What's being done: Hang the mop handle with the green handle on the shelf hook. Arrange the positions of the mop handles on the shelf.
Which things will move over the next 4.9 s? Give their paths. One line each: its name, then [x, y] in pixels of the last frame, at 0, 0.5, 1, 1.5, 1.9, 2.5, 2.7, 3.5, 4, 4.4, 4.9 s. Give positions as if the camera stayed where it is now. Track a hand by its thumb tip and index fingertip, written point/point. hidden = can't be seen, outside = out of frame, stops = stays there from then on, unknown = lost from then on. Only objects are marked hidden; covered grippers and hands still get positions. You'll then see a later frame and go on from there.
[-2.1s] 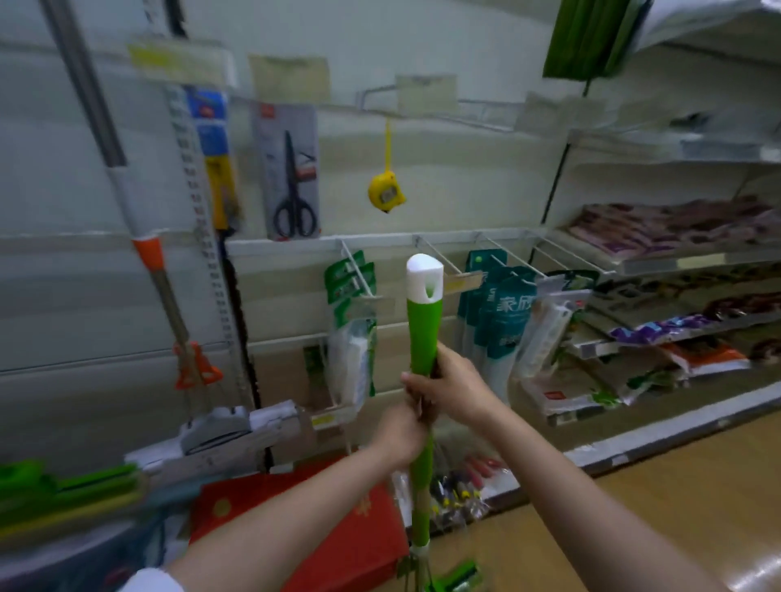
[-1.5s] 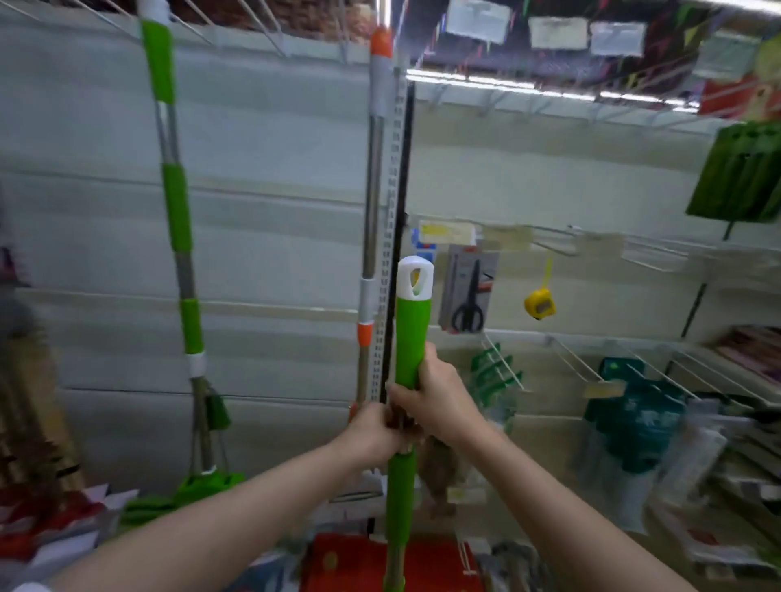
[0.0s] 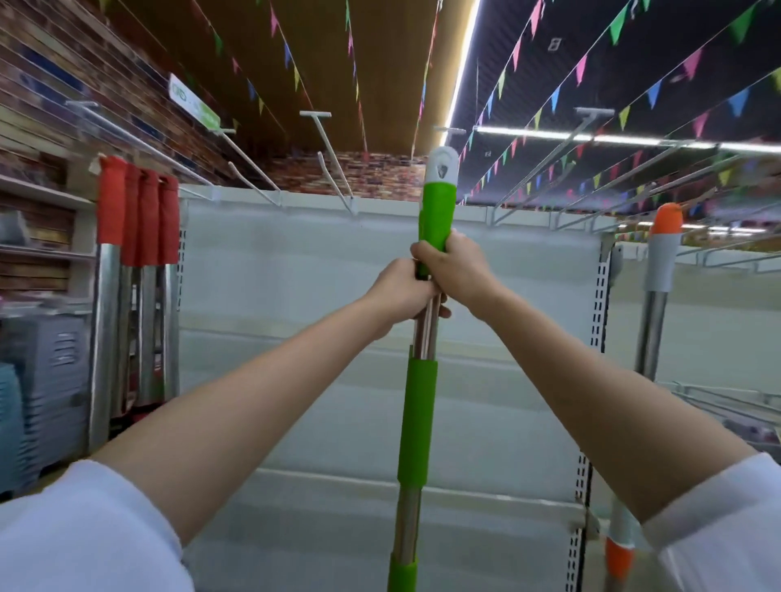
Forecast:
green mop with white cap: [417, 422] [422, 414] [430, 419] [428, 418] [423, 413] [419, 408] [420, 400] [416, 397] [424, 397] stops
left hand: [435, 282]/[443, 285] [433, 285]/[430, 288] [449, 278]/[434, 284] [448, 272]/[437, 279] [443, 269]/[431, 273] [431, 323]/[414, 325] [416, 382]/[406, 373] outside outside outside outside
right hand: [414, 246]/[428, 257] [417, 253]/[428, 270] [431, 206]/[443, 221] [433, 161]/[432, 183] [431, 168]/[425, 181] [418, 261]/[423, 255] [421, 341]/[418, 335] outside outside outside outside

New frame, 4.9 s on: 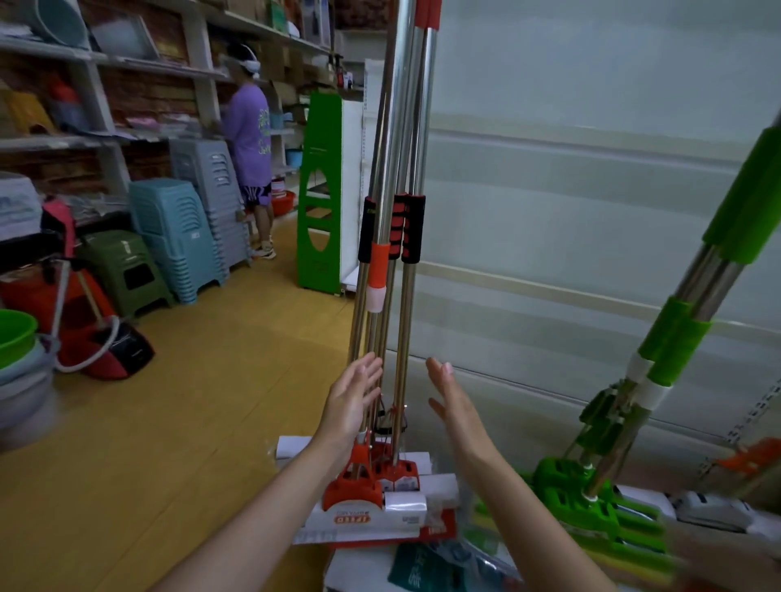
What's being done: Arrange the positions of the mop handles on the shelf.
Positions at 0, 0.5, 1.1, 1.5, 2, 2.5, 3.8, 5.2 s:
red mop with yellow-lettered black grip: [367, 229] [367, 229] [367, 229] [367, 229] [375, 235] [372, 233] [334, 230] [343, 243]
red mop with black and red grip: [414, 229] [414, 229] [414, 229] [414, 229] [418, 224] [412, 220] [443, 222] [434, 222]
left hand: [367, 364]/[375, 352] [355, 322]/[363, 313] [373, 303]/[381, 296] [376, 289]/[389, 287] [382, 265]/[373, 249] [375, 268]/[366, 245] [335, 272]/[325, 245] [353, 298]/[355, 283]
right hand: [442, 363]/[429, 354] [414, 321]/[397, 317] [411, 303]/[402, 296] [416, 288]/[406, 287] [385, 246]/[419, 234] [390, 244]/[411, 236] [410, 249]/[445, 235] [432, 241]/[443, 234]

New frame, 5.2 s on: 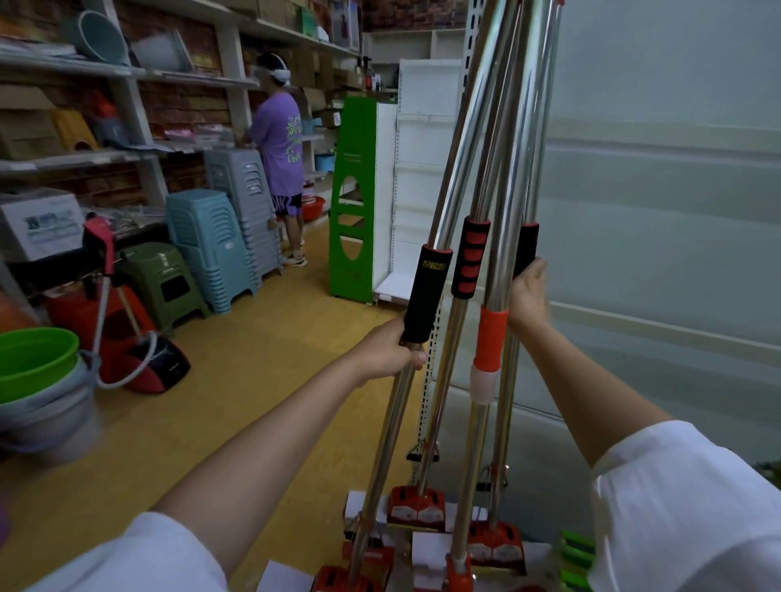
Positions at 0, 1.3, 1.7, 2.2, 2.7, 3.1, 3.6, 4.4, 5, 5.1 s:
steel mop with orange-red grip and collar: [491, 339] [497, 322] [479, 316] [479, 316] [479, 316] [479, 316] [479, 316] [479, 316] [498, 350] [499, 352]
red mop with yellow-lettered black grip: [426, 294] hidden [499, 282] [499, 282] [499, 282] [499, 282] [499, 282] [491, 292] [522, 322] [525, 322]
red mop with black and red grip: [470, 259] [466, 257] [464, 258] [462, 260] [459, 262] [436, 259] [419, 259] [424, 260] [417, 263] [420, 267]
red mop with black and red grip: [526, 254] [508, 262] [508, 262] [502, 262] [505, 260] [524, 260] [540, 259] [536, 254] stops
left hand: [427, 354]/[428, 332] [475, 344]/[484, 323] [454, 322]/[456, 316] [460, 308]/[463, 289] [470, 315]/[470, 296] [434, 314]/[432, 302] [413, 317]/[414, 303] [419, 321]/[418, 310] [409, 326]/[410, 314] [411, 330]/[412, 320]
right hand: [520, 277]/[531, 266] [502, 288]/[462, 311] [498, 304]/[472, 307] [476, 306]/[492, 284] [489, 307]/[499, 282] [511, 309]/[525, 283] [529, 305]/[544, 283] [485, 314]/[455, 323] [515, 339]/[475, 350] [516, 340]/[473, 354]

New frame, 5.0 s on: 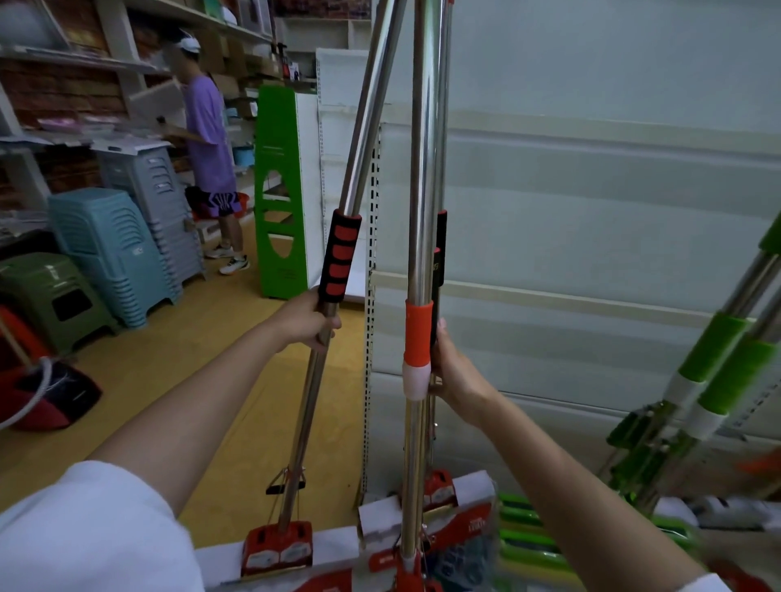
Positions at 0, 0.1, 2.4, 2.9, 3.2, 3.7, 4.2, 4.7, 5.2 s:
steel mop with orange-red grip and collar: [417, 334] [418, 336] [443, 496] [438, 490] [440, 458] [403, 424] [403, 291] [398, 233] [371, 275]
red mop with yellow-lettered black grip: [436, 305] [438, 305] [391, 280] [391, 280] [391, 280] [391, 280] [391, 280] hidden hidden
red mop with black and red grip: [339, 256] [342, 260] [399, 253] [399, 253] [399, 253] hidden hidden hidden hidden
left hand: [340, 321]/[340, 308] [342, 324]/[342, 314] [416, 398]/[404, 362] [450, 437]/[459, 424] [445, 393]/[453, 388] [431, 317]/[438, 313] [436, 173]/[441, 168] outside outside
right hand: [439, 322]/[405, 338] [440, 323]/[404, 341] [435, 352]/[427, 367] [426, 393]/[432, 408] [419, 327]/[441, 351] [397, 237]/[416, 272] [397, 59]/[405, 121] outside outside

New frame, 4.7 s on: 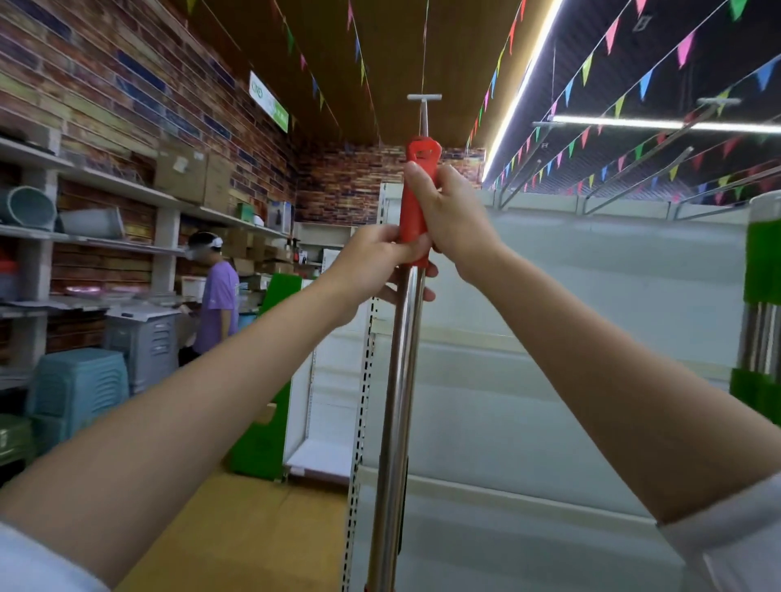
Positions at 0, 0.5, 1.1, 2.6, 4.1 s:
steel mop with orange-red grip and collar: [390, 488] [367, 539] [380, 514] [376, 515] [375, 518]
left hand: [430, 237]/[437, 250] [405, 227]/[415, 242] [424, 207]/[425, 215] [391, 570]/[375, 514] [411, 290]/[407, 270]
right hand: [409, 158]/[412, 186] [405, 189]/[410, 210] [416, 208]/[422, 216] [383, 574]/[383, 540] [400, 260]/[412, 248]

